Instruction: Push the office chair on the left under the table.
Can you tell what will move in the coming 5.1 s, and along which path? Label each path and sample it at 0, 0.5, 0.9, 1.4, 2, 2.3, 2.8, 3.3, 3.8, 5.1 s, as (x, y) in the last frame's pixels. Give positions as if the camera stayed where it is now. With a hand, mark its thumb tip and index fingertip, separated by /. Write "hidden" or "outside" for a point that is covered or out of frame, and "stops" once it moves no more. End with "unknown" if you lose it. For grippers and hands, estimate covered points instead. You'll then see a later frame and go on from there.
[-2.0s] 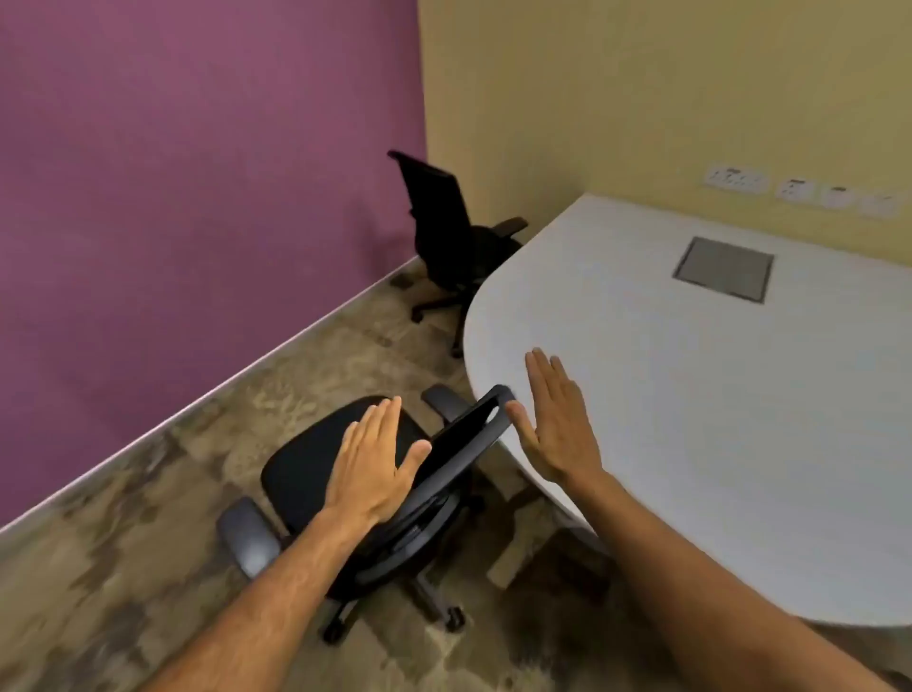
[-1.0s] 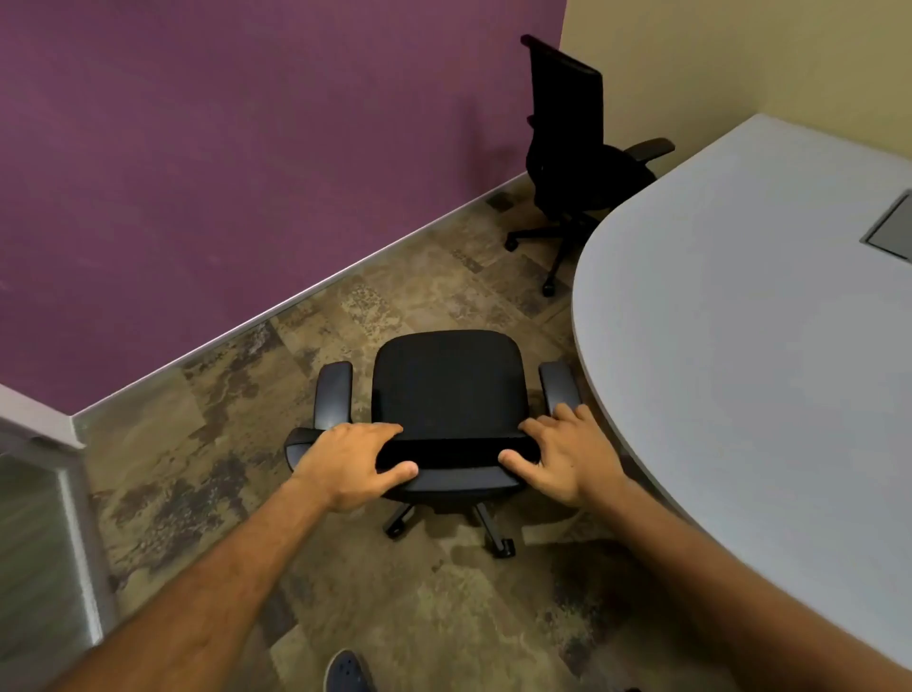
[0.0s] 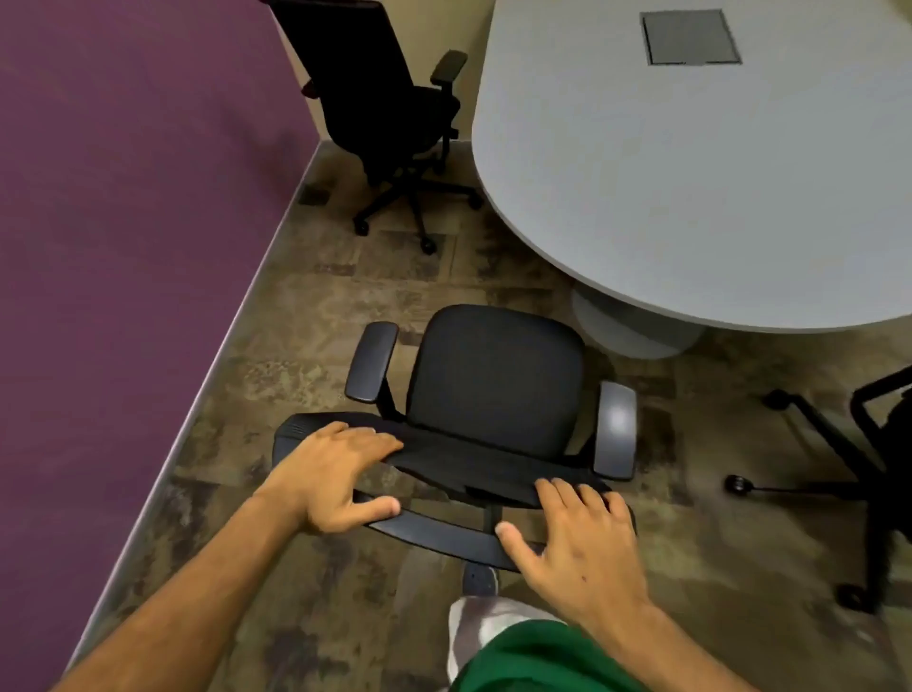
black office chair: (482, 428) (411, 377) (401, 327) (418, 278) (401, 244) (401, 232) (422, 200) (443, 186) (442, 193) (518, 338)
left hand: (400, 496)/(399, 440) (327, 412)/(362, 371) (333, 346)/(372, 321) (347, 289)/(381, 272) (338, 246)/(376, 239) (342, 237)/(381, 236) (379, 192)/(409, 195) (413, 172)/(433, 182) (400, 186)/(424, 192) (546, 180)/(576, 156)
right hand: (507, 524)/(546, 498) (401, 471)/(458, 457) (392, 410)/(435, 419) (389, 348)/(429, 364) (364, 309)/(406, 327) (383, 295)/(419, 312) (415, 247)/(444, 267) (472, 228)/(496, 246) (459, 246)/(485, 260) (600, 191)/(653, 186)

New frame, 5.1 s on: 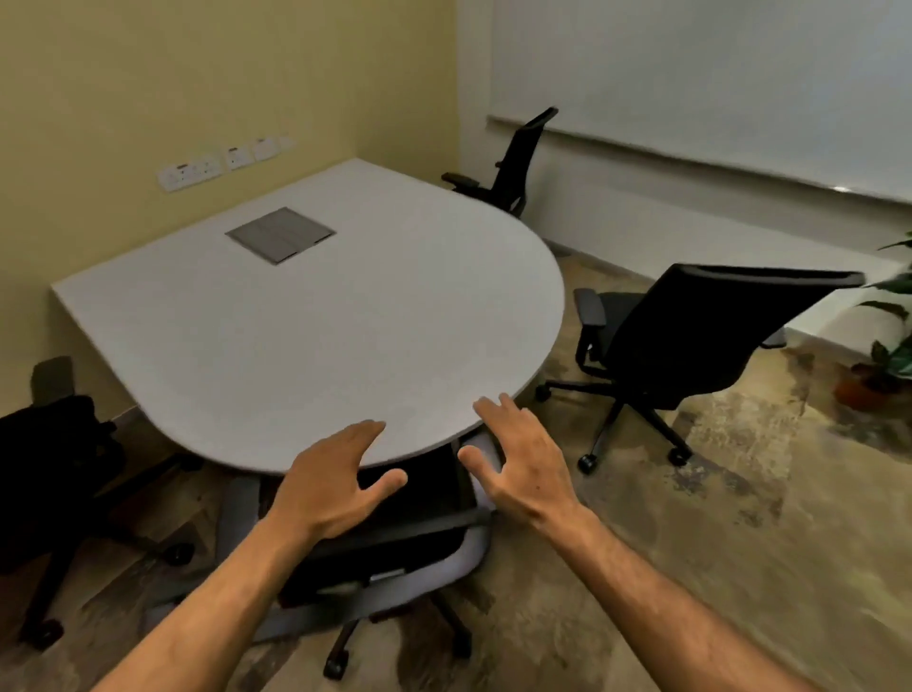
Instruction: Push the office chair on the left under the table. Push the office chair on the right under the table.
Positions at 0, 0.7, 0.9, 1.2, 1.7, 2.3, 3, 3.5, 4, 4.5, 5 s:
black office chair: (677, 342) (677, 342) (677, 342) (677, 342) (677, 342) (679, 334) (696, 334) (693, 326) (676, 315) (636, 306) (599, 297)
left hand: (404, 472)/(384, 418) (716, 105)/(680, 56) (742, 137)/(709, 96) (773, 200)/(740, 173) (773, 245)/(737, 236) (762, 266)/(727, 277) (839, 263)/(814, 280) (845, 243)/(812, 262) (810, 231)/(787, 250) (754, 215)/(737, 238) (692, 209)/(678, 230)
right hand: (462, 445)/(477, 401) (805, 73)/(858, 14) (840, 119)/(886, 68) (858, 199)/(878, 167) (835, 251)/(832, 239) (824, 269)/(810, 270) (850, 238)/(825, 239) (829, 216)/(802, 221) (791, 207)/(768, 213) (726, 196)/(706, 202) (665, 190)/(649, 195)

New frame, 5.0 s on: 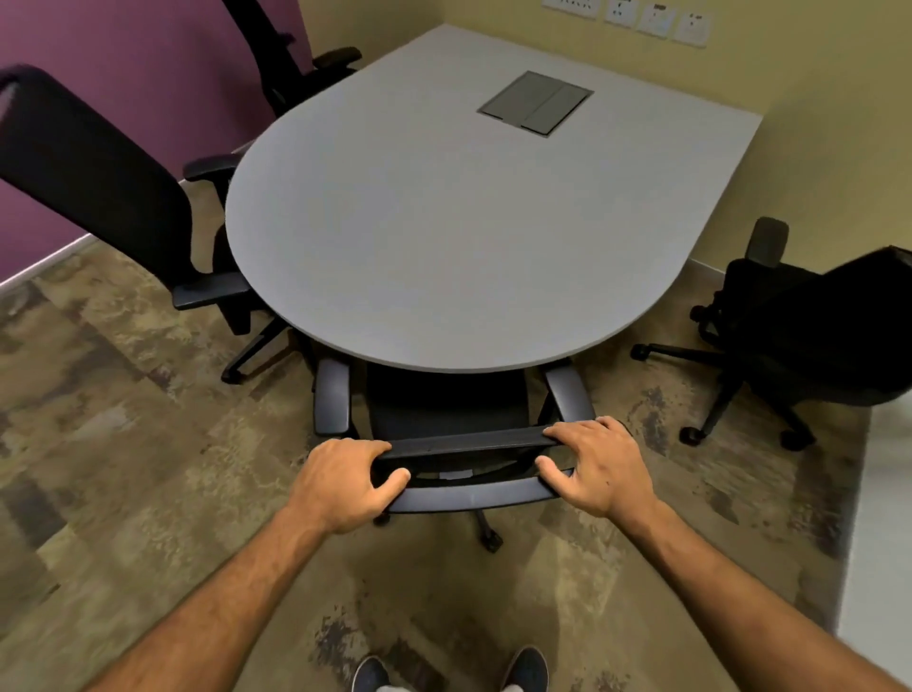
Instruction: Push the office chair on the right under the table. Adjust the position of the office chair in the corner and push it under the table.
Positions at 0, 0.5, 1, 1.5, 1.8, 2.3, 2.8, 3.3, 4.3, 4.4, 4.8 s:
black office chair: (456, 435) (444, 417) (456, 411) (530, 375) (530, 375) (530, 375) hidden hidden hidden hidden hidden
black office chair: (805, 328) (805, 328) (805, 328) (805, 328) (805, 328) (805, 328) (805, 328) (805, 328) (832, 331) (832, 331) (820, 336)
left hand: (407, 466)/(389, 450) (378, 387)/(372, 366) (390, 380)/(381, 372) (535, 285)/(513, 223) outside outside outside (880, 138)/(861, 116) (783, 241)/(782, 227) (782, 240)/(782, 226) (770, 254)/(770, 242)
right hand: (544, 458)/(552, 438) (507, 403)/(520, 395) (516, 386)/(527, 375) (624, 293)/(659, 234) outside outside outside outside (778, 237)/(758, 251) (781, 237)/(758, 254) (771, 251)/(747, 266)

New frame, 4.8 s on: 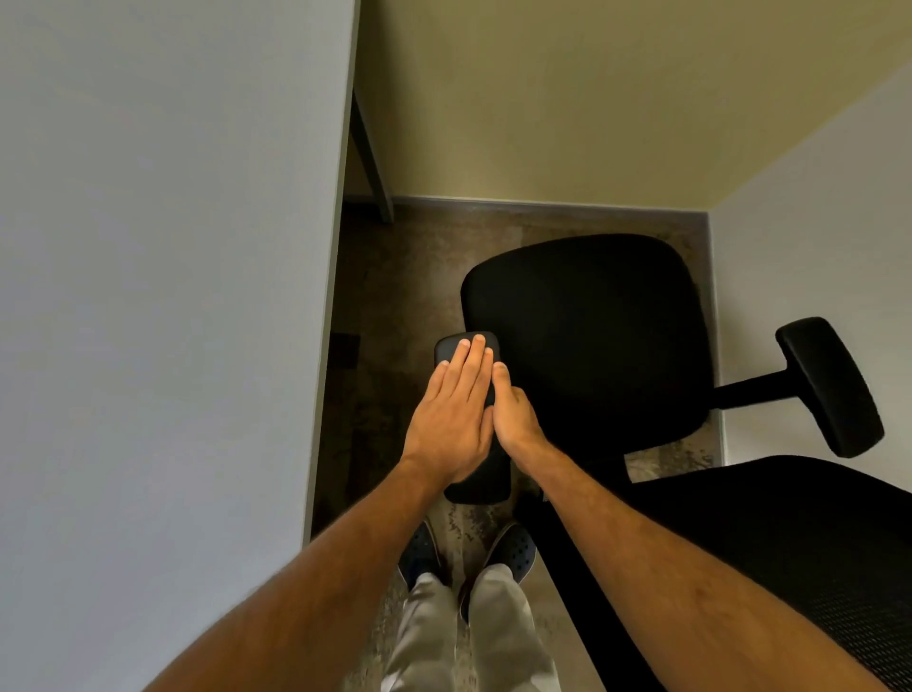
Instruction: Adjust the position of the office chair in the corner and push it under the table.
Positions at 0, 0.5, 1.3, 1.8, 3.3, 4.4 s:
black office chair: (634, 428) (627, 421) (683, 481) (730, 454) (684, 344) (744, 331)
left hand: (490, 401)/(482, 353) (492, 424)/(483, 377) (515, 469)/(512, 416) (568, 538)/(547, 482) (643, 377)/(565, 333) outside/(805, 410)
right hand: (494, 363)/(471, 385) (489, 391)/(471, 417) outside outside outside outside/(871, 134)

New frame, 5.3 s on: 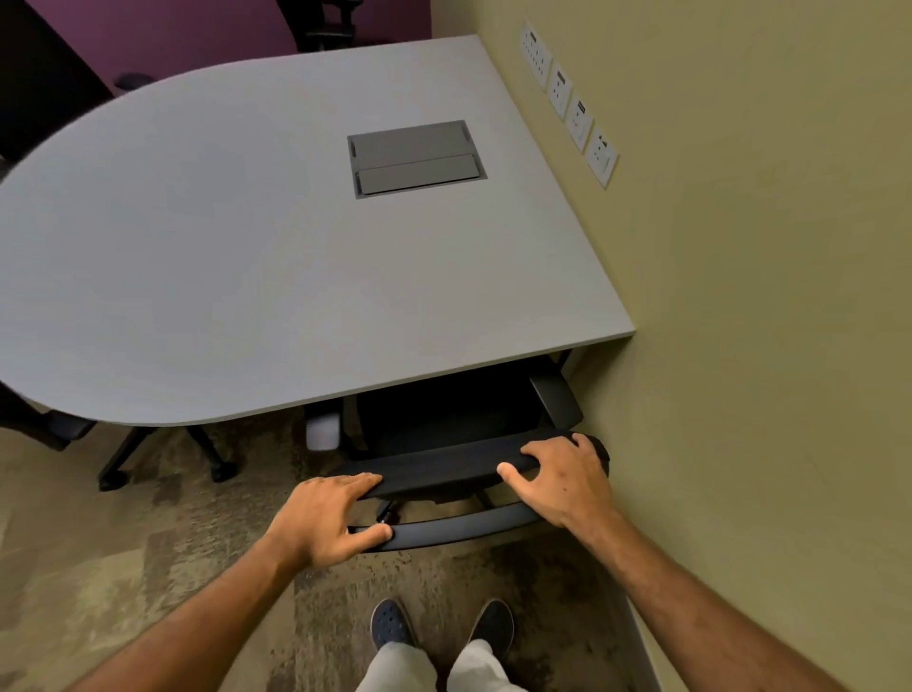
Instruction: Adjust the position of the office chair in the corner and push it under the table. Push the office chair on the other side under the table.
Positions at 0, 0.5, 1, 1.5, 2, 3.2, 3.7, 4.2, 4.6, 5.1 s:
black office chair: (459, 449) (414, 389) (399, 382) (384, 408) hidden hidden hidden hidden hidden hidden
left hand: (391, 522)/(377, 470) (364, 427)/(355, 392) (362, 409)/(352, 378) (89, 446)/(23, 402) outside outside outside outside outside outside
right hand: (501, 464)/(523, 450) (467, 376)/(491, 379) (459, 362)/(483, 362) (229, 393)/(234, 335) outside outside outside outside outside outside

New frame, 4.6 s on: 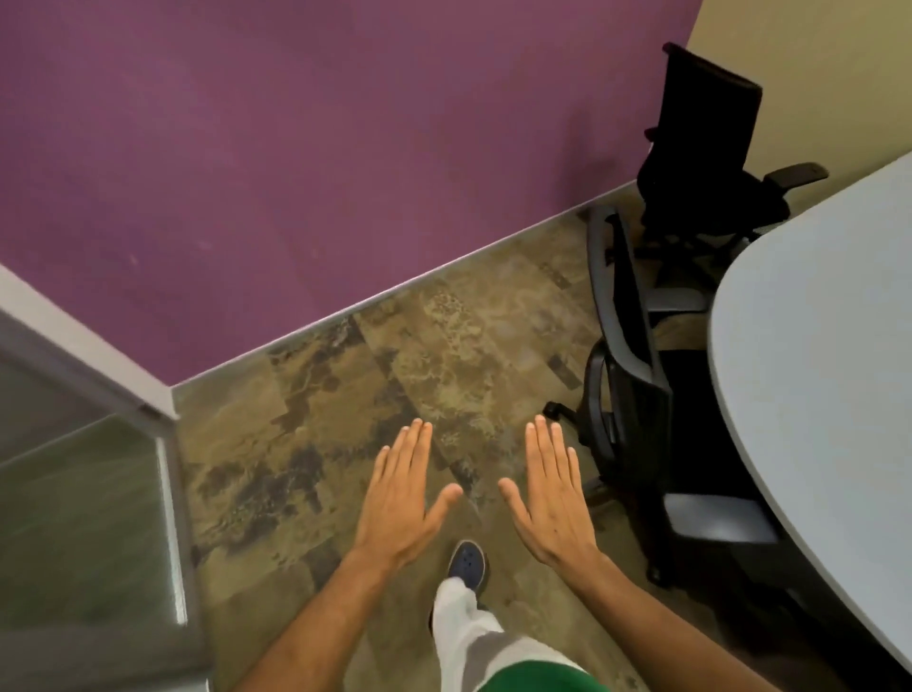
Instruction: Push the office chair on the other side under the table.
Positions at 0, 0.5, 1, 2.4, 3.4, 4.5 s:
black office chair: (705, 171) (705, 171) (705, 171) (705, 171) (717, 165) (707, 140)
left hand: (457, 482)/(425, 424) (471, 249)/(463, 217) (548, 129)/(557, 105) (806, 60)/(828, 51) (804, 180)/(822, 175) (754, 127)/(774, 127)
right hand: (505, 478)/(534, 427) (497, 274)/(531, 260) (566, 148)/(600, 140) (823, 82)/(850, 91) (814, 179)/(797, 177) (779, 118)/(785, 130)

